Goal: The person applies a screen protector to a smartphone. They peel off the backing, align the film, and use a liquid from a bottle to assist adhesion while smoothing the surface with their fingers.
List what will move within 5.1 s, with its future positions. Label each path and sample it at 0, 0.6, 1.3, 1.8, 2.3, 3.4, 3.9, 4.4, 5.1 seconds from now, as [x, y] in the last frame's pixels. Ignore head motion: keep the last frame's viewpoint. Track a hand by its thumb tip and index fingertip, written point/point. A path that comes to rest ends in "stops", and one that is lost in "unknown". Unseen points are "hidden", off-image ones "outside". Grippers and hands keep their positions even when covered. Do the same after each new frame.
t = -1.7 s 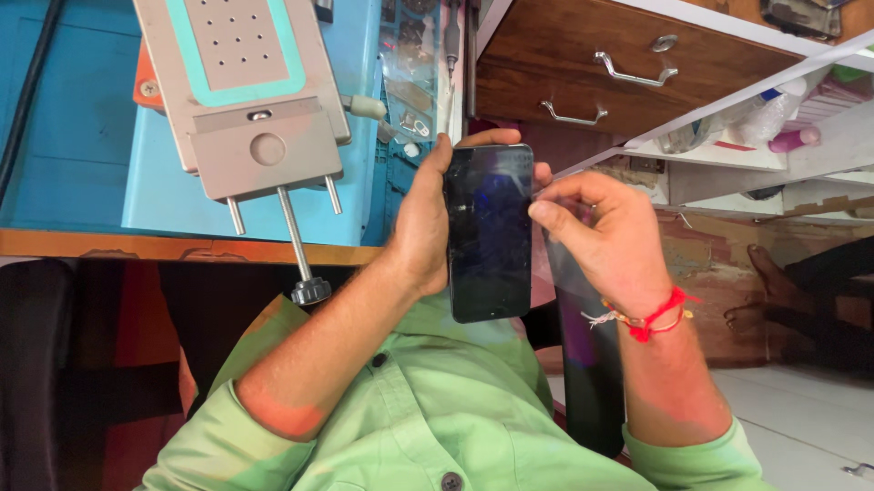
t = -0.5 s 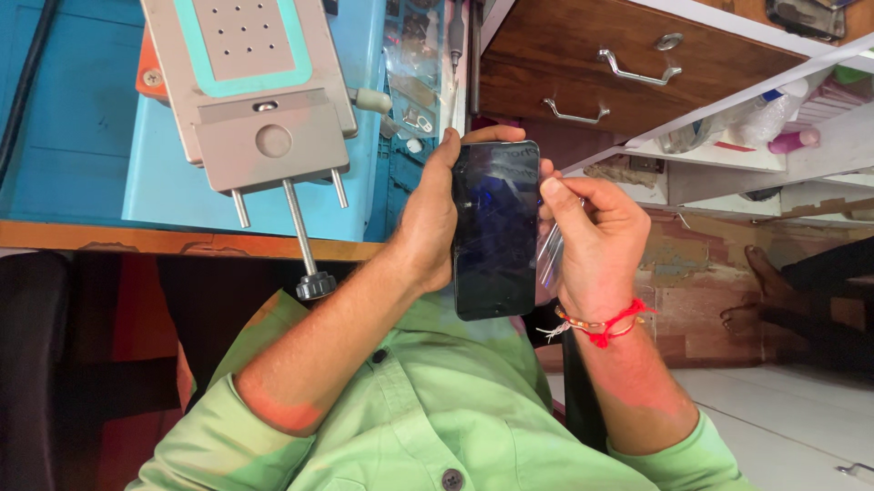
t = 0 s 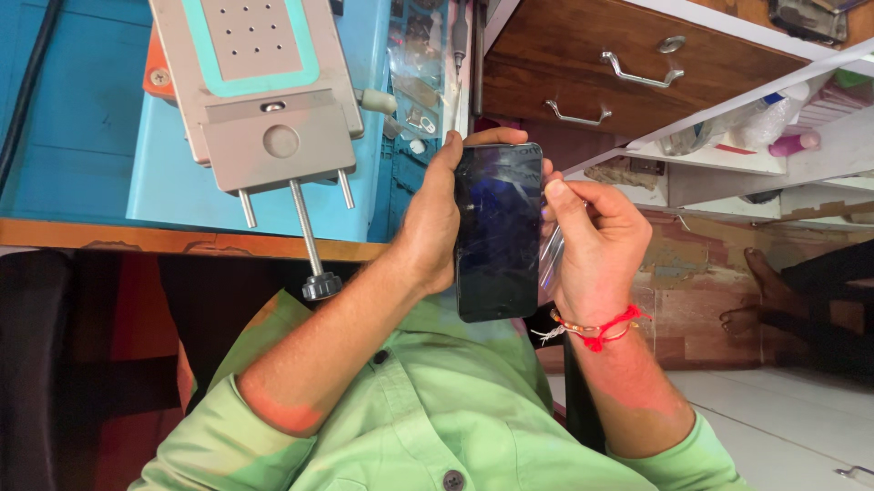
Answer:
black smartphone: [498, 232] [499, 231] [488, 222] stops
clear plastic film: [553, 252] [554, 252] [586, 225] [580, 216] [573, 214] [572, 212] [577, 208] [582, 210] [572, 228]
brownish clear plastic bottle: hidden hidden hidden outside [649, 68] [641, 71] hidden hidden hidden
left hand: [454, 132]/[523, 140] [455, 131]/[523, 140] [429, 122]/[496, 122] [422, 121]/[497, 112] [415, 125]/[489, 116] [418, 125]/[492, 113] [414, 126]/[489, 113] [421, 123]/[496, 114] [427, 121]/[501, 117]

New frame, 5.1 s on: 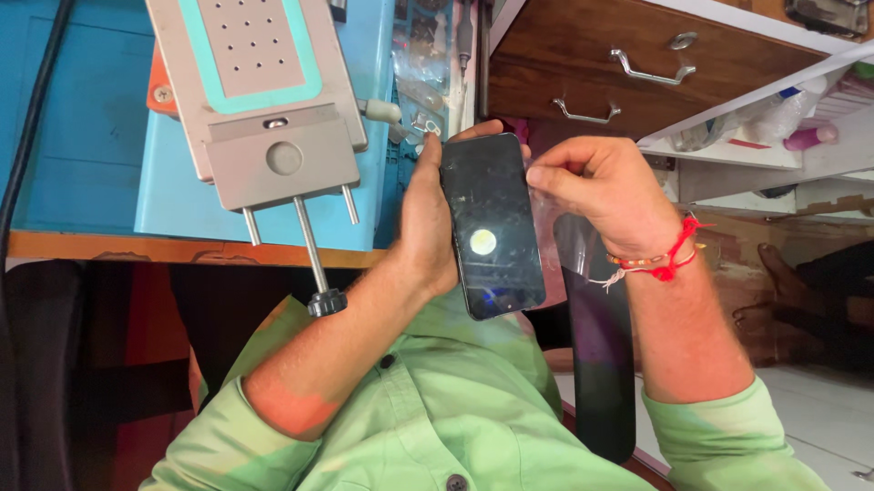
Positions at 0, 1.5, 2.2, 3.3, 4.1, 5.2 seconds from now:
clear plastic film: [574, 235] [556, 232] [555, 230] [559, 219] stops
right hand: [537, 175]/[533, 177] [535, 165]/[532, 172] [534, 159]/[533, 169] [541, 157]/[539, 163] [541, 165]/[541, 168] [545, 154]/[544, 159]

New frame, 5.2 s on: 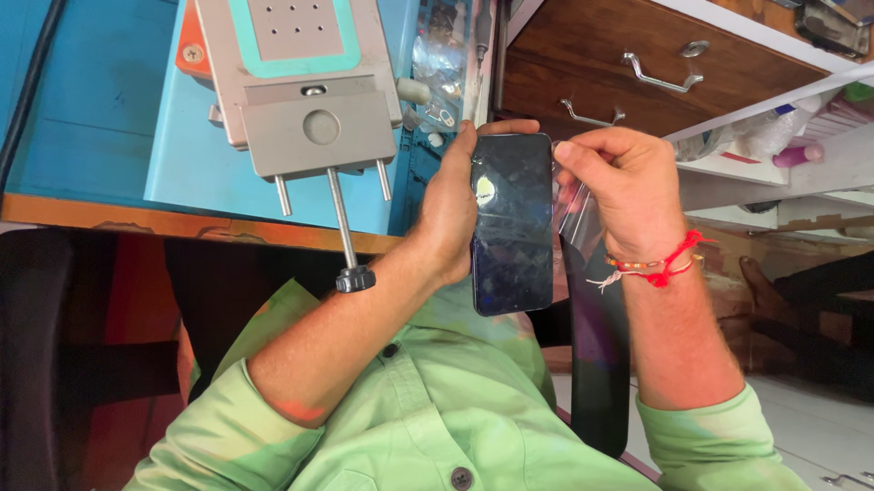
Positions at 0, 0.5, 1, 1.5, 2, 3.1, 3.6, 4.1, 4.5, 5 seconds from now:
clear plastic film: [579, 215] [582, 221] [579, 220] [580, 223] [582, 223] [580, 232] [588, 238] [584, 235] stops
left hand: [466, 122]/[534, 128] [467, 125]/[536, 132] [472, 127]/[540, 133] [470, 124]/[539, 132] [477, 125]/[545, 135] stops
right hand: [565, 149]/[562, 155] [562, 162]/[561, 164] [566, 152]/[563, 158] [566, 163]/[564, 166] stops

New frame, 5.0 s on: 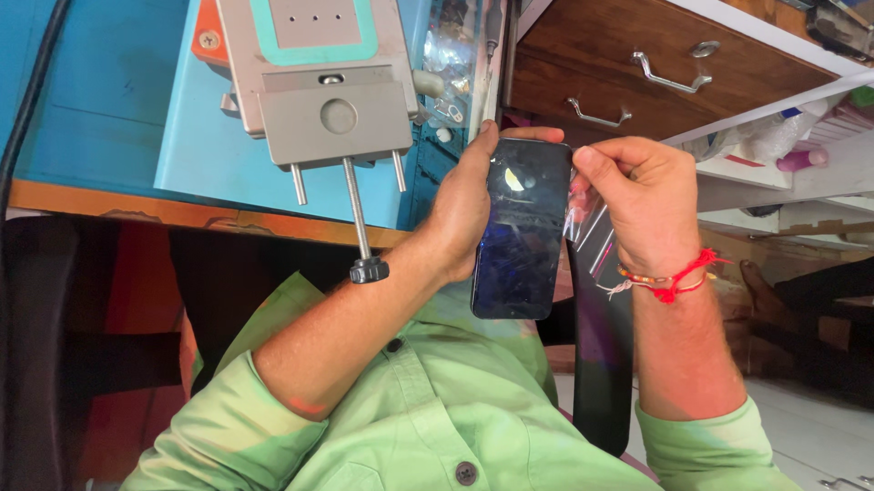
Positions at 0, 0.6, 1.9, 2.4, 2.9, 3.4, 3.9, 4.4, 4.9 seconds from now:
black smartphone: [522, 229] [522, 230] [521, 231] [520, 226] [513, 219] [511, 213] [521, 190] [537, 181] [543, 176]
clear plastic film: [590, 232] [589, 232] [594, 234] [595, 247] [587, 259] hidden hidden hidden hidden
left hand: [490, 121]/[558, 139] [489, 123]/[559, 140] [491, 124]/[560, 141] [484, 123]/[552, 134] [464, 123]/[530, 119] [458, 114]/[518, 109] [494, 97]/[509, 82] [569, 92]/[530, 58] [581, 88]/[532, 55]
right hand: [581, 155]/[577, 165] [581, 155]/[577, 165] [584, 159]/[579, 167] [573, 186]/[577, 181] [572, 230]/[577, 226] outside [558, 255]/[577, 149] [540, 261]/[556, 156] [549, 251]/[556, 151]

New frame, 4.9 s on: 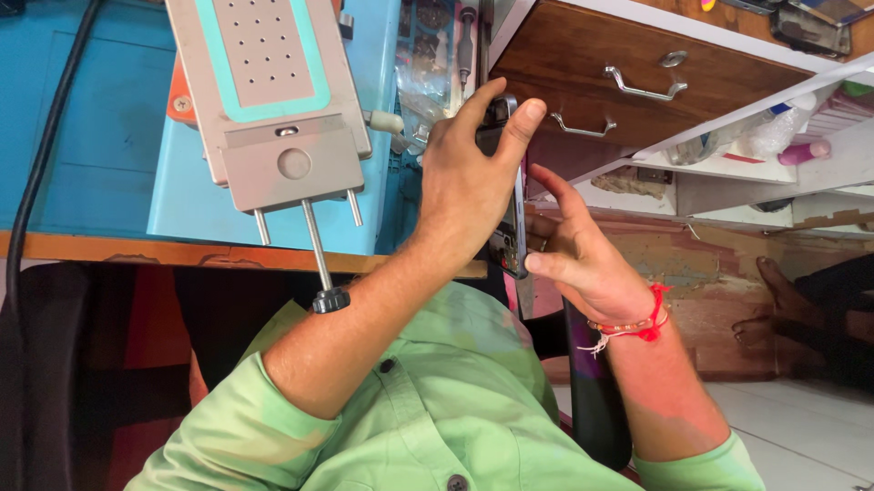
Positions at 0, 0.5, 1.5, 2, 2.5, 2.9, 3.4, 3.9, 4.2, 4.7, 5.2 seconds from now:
black smartphone: [516, 194] [500, 182] [503, 181] [508, 182] [507, 177] [507, 173] [515, 170] [515, 165] [535, 196] [539, 212] [534, 211]
left hand: [538, 111]/[496, 82] [511, 96]/[477, 82] [507, 94]/[471, 81] [518, 92]/[479, 74] [526, 87]/[483, 61] [530, 86]/[467, 61] [545, 123]/[468, 72] [554, 221]/[501, 134] [556, 279]/[542, 139] [557, 289]/[555, 166] [555, 289]/[548, 150]
right hand: [527, 265]/[529, 168] [530, 249]/[569, 180] [537, 247]/[562, 183] [521, 252]/[516, 157] [529, 249]/[515, 153] [528, 243]/[525, 146] [530, 254]/[553, 135] [554, 260]/[595, 125] [583, 291]/[629, 144] [592, 309]/[657, 159] [592, 306]/[660, 152]

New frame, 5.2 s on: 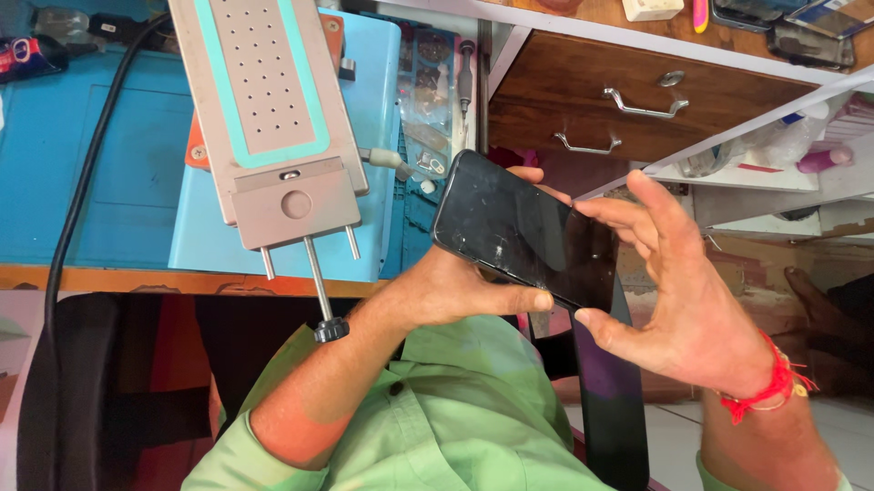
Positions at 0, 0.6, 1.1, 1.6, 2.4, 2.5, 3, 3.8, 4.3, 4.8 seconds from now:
black smartphone: [524, 232] [520, 232] [521, 258] [533, 269] [548, 294] [548, 294] [544, 296] [544, 291] [547, 289] [537, 303]
brownish clear plastic bottle: [560, 4] [560, 4] [560, 4] [554, 31] [537, 114] [535, 116] [531, 126] [534, 121] [533, 122] [601, 88]
left hand: [547, 307]/[536, 173] [541, 306]/[532, 182] [531, 327]/[545, 211] [538, 338]/[553, 229] [548, 347]/[573, 245] [547, 349]/[575, 249] [543, 345]/[557, 203] [538, 341]/[573, 234] [539, 340]/[577, 259] [522, 372]/[565, 257]
right hand: [586, 323]/[640, 174] [580, 326]/[636, 172] [633, 37]/outside unknown

